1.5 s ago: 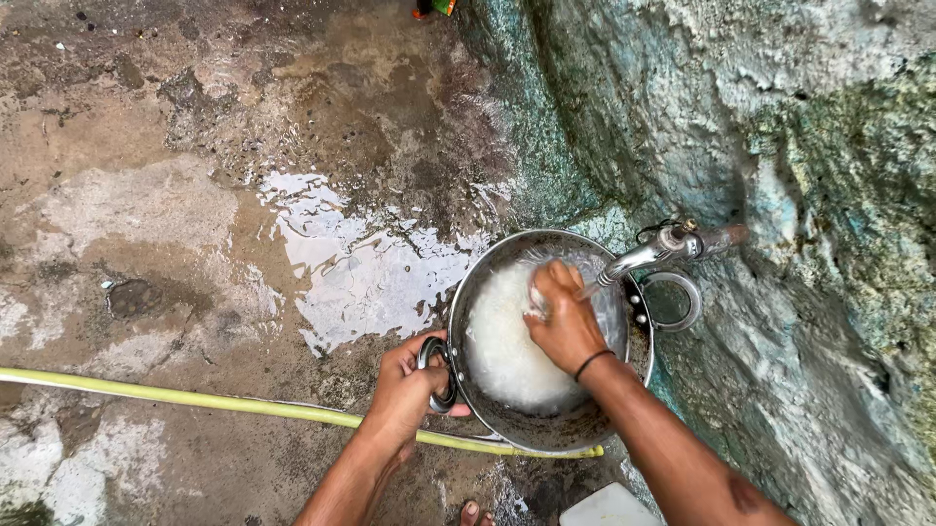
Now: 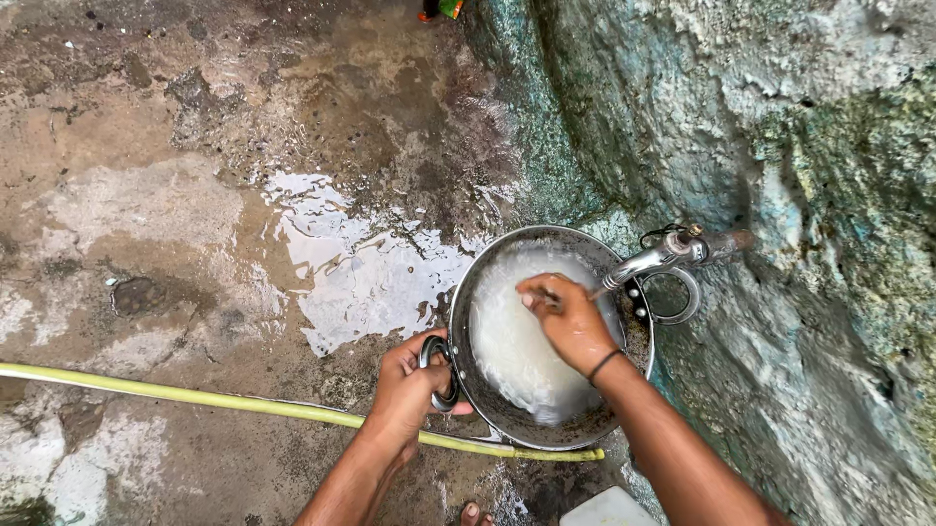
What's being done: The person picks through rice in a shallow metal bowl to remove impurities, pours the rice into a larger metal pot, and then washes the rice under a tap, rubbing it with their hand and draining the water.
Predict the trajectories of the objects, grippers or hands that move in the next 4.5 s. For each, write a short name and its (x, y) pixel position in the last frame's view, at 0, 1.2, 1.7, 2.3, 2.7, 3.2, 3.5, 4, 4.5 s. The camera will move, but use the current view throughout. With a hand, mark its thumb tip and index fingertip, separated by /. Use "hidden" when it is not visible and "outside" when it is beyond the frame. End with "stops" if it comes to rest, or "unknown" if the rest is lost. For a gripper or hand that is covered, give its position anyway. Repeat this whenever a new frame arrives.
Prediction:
two-handled metal pot of rice: (551, 338) (544, 324) (537, 327) (532, 326) (523, 321) stops
left hand: (448, 378)/(458, 333) (441, 373)/(448, 331) (429, 383)/(438, 336) (422, 369)/(432, 335) (422, 363)/(424, 331) (418, 356)/(423, 325) (416, 357)/(420, 327) (420, 353)/(424, 330) (420, 351)/(407, 328)
right hand: (533, 291)/(522, 284) (620, 328)/(622, 314) (647, 281)/(637, 281) (641, 274)/(627, 287) (638, 278)/(621, 277) (634, 271)/(621, 283) (624, 271)/(620, 293) (628, 266)/(620, 281) (631, 264)/(617, 277)

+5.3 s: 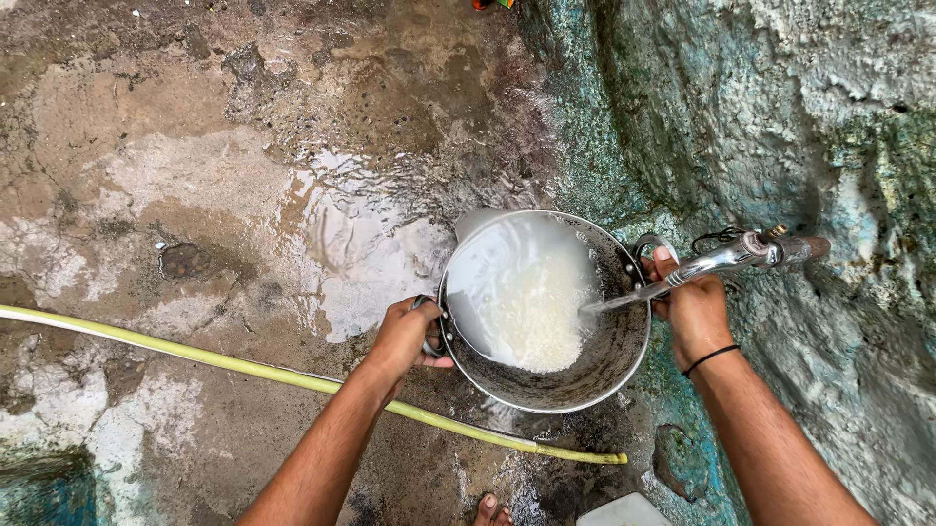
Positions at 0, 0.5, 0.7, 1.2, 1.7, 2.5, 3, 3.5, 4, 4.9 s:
two-handled metal pot of rice: (546, 311) (553, 314) (555, 311) (559, 304) (564, 305) (565, 308) (566, 316) (565, 315) (560, 309) (543, 280)
left hand: (434, 310)/(445, 316) (435, 298)/(452, 315) (434, 292)/(453, 310) (434, 279)/(455, 289) (442, 274)/(456, 286) (438, 272)/(459, 292) (438, 271)/(457, 295) (438, 269)/(452, 292) (437, 272)/(450, 291) (431, 270)/(444, 278)
right hand: (662, 253)/(649, 271) (674, 250)/(659, 267) (674, 246)/(659, 265) (684, 240)/(671, 260) (691, 251)/(679, 263) (697, 257)/(681, 273) (697, 258)/(680, 277) (696, 260)/(679, 277) (686, 259)/(678, 272) (663, 236)/(647, 239)

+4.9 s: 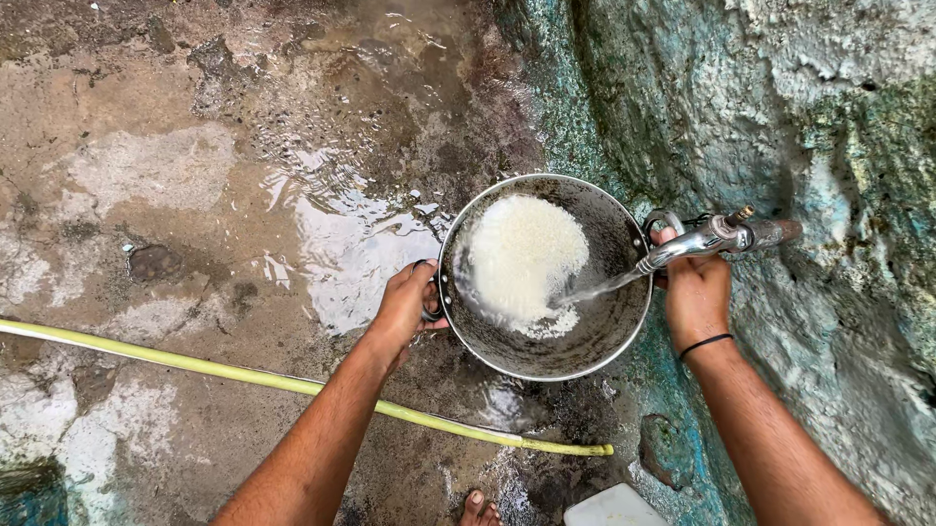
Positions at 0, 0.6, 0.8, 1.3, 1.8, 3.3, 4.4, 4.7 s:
two-handled metal pot of rice: (546, 278) (540, 279) (541, 291) (558, 340) (547, 335) (558, 373) (553, 354) (556, 358)
left hand: (433, 266)/(445, 274) (437, 285)/(443, 258) (443, 290)/(453, 272) (432, 340)/(443, 320) (434, 359)/(446, 316) (489, 328)/(474, 309) (473, 352)/(476, 346) (476, 347)/(476, 339)
right hand: (667, 236)/(650, 239) (662, 263)/(646, 256) (661, 271)/(645, 271) (691, 294)/(675, 302) (636, 330)/(637, 319) (625, 416)/(627, 414) (539, 389)/(511, 341) (559, 382)/(523, 334)

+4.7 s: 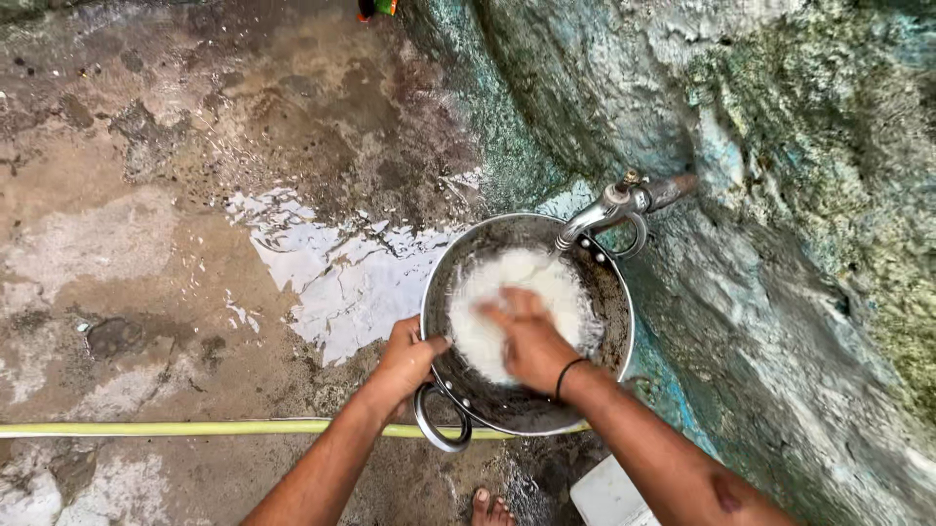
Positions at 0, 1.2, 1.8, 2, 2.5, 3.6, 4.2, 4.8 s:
two-handled metal pot of rice: (528, 324) (531, 310) (523, 301) (523, 303) (520, 308) (509, 303) (508, 293) (512, 310)
left hand: (446, 337)/(446, 328) (448, 332)/(447, 328) (441, 333)/(448, 328) (440, 333)/(447, 324) (435, 337)/(441, 330) stops
right hand: (534, 346)/(487, 310) (528, 347)/(494, 306) (523, 274)/(520, 238) (478, 312)/(483, 271) (514, 303)/(499, 280) (530, 328)/(494, 313) (500, 271)/(525, 254) (501, 298)/(496, 275)

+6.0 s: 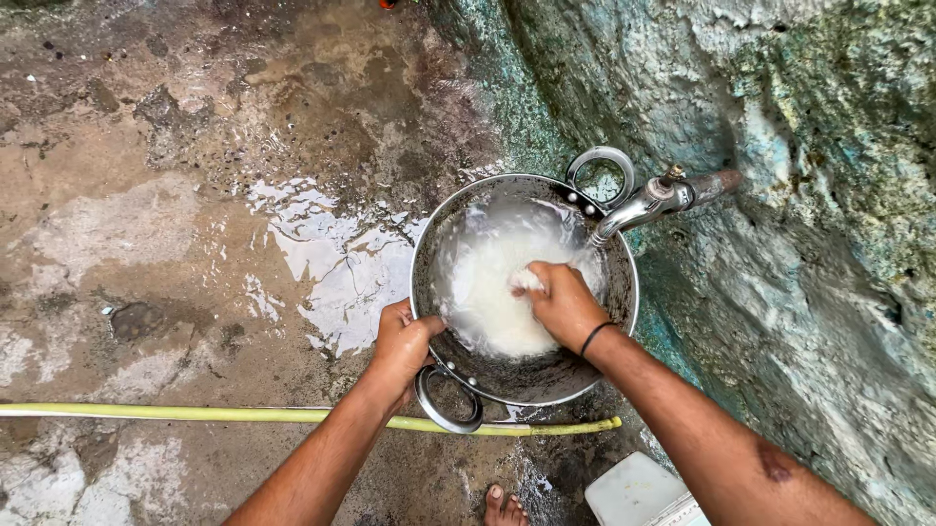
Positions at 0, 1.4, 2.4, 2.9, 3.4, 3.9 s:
two-handled metal pot of rice: (524, 289) (511, 299) (421, 309) (350, 292) (282, 278) (273, 236)
left hand: (441, 324)/(450, 317) (430, 335)/(441, 322) (361, 377)/(368, 364) (293, 374)/(298, 370) (221, 365)/(227, 351) (204, 317)/(203, 281)
right hand: (530, 297)/(521, 280) (529, 290)/(512, 282) (544, 252)/(523, 255) (513, 223)/(487, 222) (441, 206)/(417, 201) (442, 193)/(422, 188)

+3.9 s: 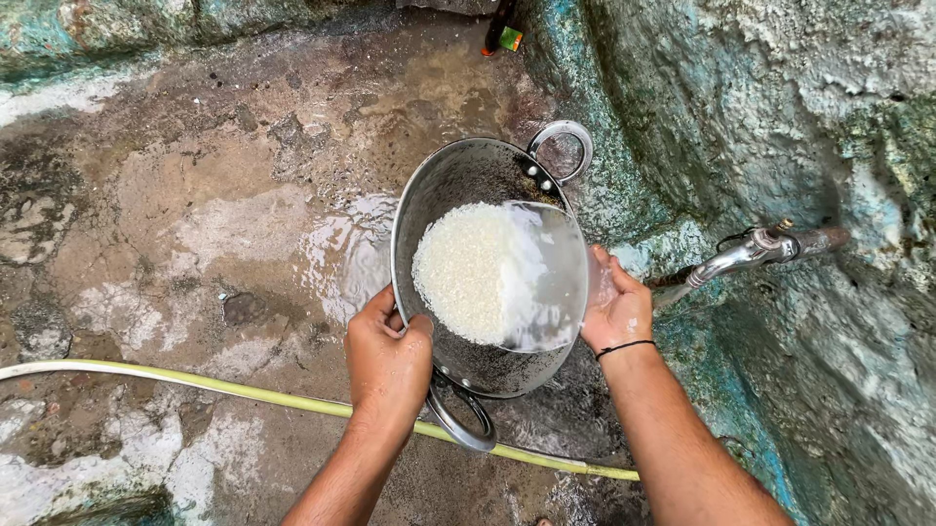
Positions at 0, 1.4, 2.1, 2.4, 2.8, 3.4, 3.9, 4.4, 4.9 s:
two-handled metal pot of rice: (490, 267) (508, 238) (516, 235) (514, 237) (516, 242) (500, 260) (500, 281) (517, 280) (540, 282)
left hand: (421, 320)/(421, 288) (437, 285)/(423, 232) (445, 284)/(421, 224) (442, 284)/(419, 227) (446, 286)/(423, 230) (417, 303)/(425, 275) (411, 324)/(419, 314) (430, 326)/(439, 311) (451, 325)/(462, 306)
right hand: (614, 258)/(597, 249) (620, 258)/(602, 245) (625, 261)/(604, 247) (623, 265)/(599, 250) (609, 279)/(593, 261) (624, 294)/(604, 284) (680, 349)/(681, 320) (661, 323)/(670, 311) (628, 315)/(635, 290)

